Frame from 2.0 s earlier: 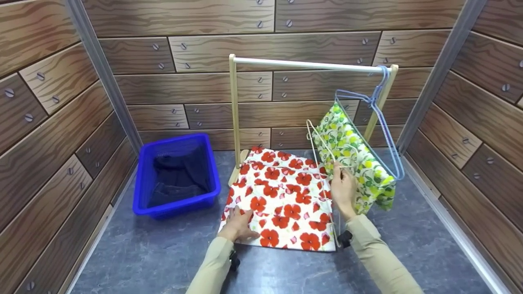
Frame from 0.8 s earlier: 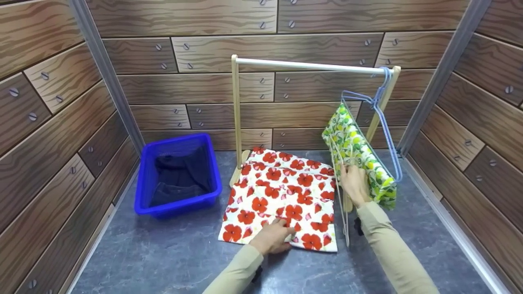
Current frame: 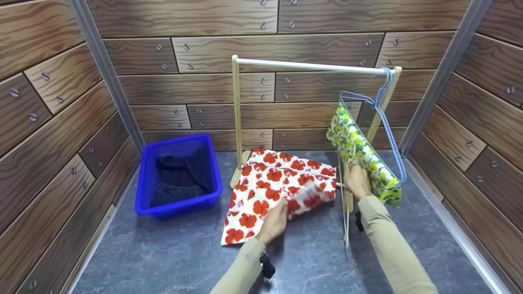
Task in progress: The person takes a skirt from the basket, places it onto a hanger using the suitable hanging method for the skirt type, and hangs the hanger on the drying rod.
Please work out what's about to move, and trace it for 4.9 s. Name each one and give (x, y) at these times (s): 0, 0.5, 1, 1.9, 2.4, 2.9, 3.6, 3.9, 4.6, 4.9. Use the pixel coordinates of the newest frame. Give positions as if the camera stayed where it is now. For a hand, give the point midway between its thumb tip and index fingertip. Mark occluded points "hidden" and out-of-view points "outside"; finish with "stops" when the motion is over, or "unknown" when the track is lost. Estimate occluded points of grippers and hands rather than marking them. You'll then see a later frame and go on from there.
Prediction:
white skirt with red flowers: (274, 189) (271, 184) (274, 184) (278, 198) (277, 198) (276, 200) (277, 200) (278, 201) (274, 200) (274, 197)
cream clothes hanger: (343, 188) (342, 187) (337, 188) (331, 191) (327, 196) (322, 199) (304, 198) (295, 202) (292, 200) (290, 200)
left hand: (296, 207) (274, 187) (286, 195) (320, 233) (322, 231) (331, 247) (318, 234) (311, 223) (301, 189) (298, 185)
right hand: (352, 175) (351, 175) (344, 175) (335, 178) (331, 179) (329, 179) (317, 197) (315, 207) (311, 207) (311, 208)

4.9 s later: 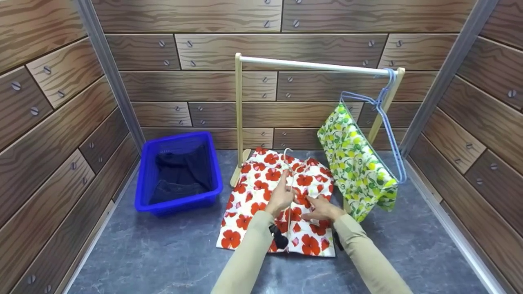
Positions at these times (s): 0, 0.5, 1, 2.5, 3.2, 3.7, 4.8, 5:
white skirt with red flowers: (274, 196) (287, 204) (288, 203) (286, 203) (286, 207) stops
cream clothes hanger: (290, 199) (287, 202) (287, 201) (276, 201) (276, 201) (282, 201) stops
left hand: (298, 184) (297, 182) (296, 182) (284, 179) (286, 178) (292, 178) (293, 185) (294, 188)
right hand: (310, 208) (310, 208) (325, 196) (327, 166) (337, 183) (321, 195) (309, 210) (301, 214)

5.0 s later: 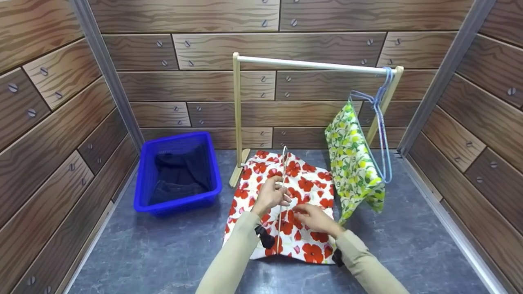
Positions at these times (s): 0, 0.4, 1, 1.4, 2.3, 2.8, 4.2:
white skirt with red flowers: (286, 208) (287, 206) (289, 200) (285, 191) (288, 186) (294, 182) (311, 168)
cream clothes hanger: (282, 199) (283, 199) (290, 195) (293, 187) (299, 176) (305, 169) (325, 153)
left hand: (293, 187) (293, 190) (291, 192) (286, 207) (300, 226) (305, 223) (299, 225)
right hand: (300, 213) (287, 221) (293, 214) (295, 203) (301, 195) (306, 188) (322, 171)

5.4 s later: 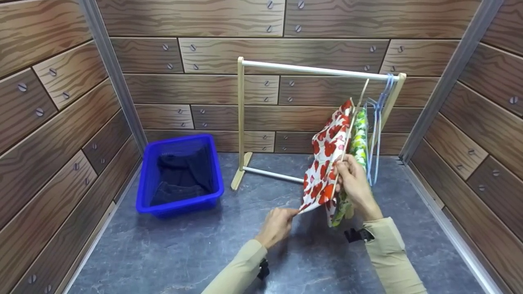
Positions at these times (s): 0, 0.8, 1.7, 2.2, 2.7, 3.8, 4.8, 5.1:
white skirt with red flowers: (328, 159) (335, 152) (337, 158) (339, 160) (339, 160) (342, 156) stops
cream clothes hanger: (346, 147) (355, 134) (360, 134) (366, 133) stops
left hand: (304, 216) (314, 211) (317, 212) (320, 213) (317, 215) (288, 202) (240, 190) (225, 187)
right hand: (342, 166) (350, 150) (357, 151) (365, 148) (361, 152) (337, 175) (313, 193) (312, 196)

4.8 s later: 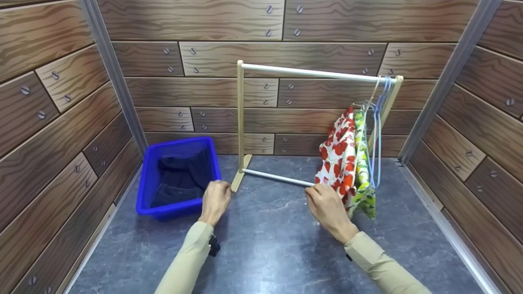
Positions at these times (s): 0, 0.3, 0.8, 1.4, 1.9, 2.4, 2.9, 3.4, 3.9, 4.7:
dark navy denim skirt: (181, 178) (181, 178) (181, 178) (181, 178) (183, 177) (186, 176) (183, 158) (189, 147) (203, 131) (236, 175)
left hand: (240, 191) (225, 189) (192, 196) (175, 196) (174, 192) (173, 177) (156, 158) (170, 137) (191, 119) (258, 152)
right hand: (312, 194) (311, 197) (313, 201) (313, 202) (313, 205) (313, 205) (314, 204) (316, 207) (309, 206) (299, 205)

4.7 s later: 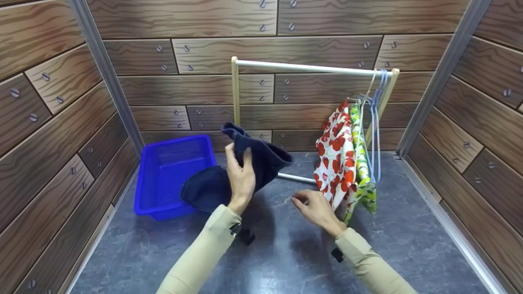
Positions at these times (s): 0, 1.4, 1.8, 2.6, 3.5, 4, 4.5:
dark navy denim skirt: (233, 173) (271, 218) (273, 217) (279, 193) (285, 198) (283, 175) (280, 177)
left hand: (255, 150) (277, 204) (250, 214) (256, 203) (259, 204) (259, 186) (255, 207)
right hand: (297, 201) (315, 187) (321, 188) (333, 172) (335, 178) (336, 173) (329, 176)

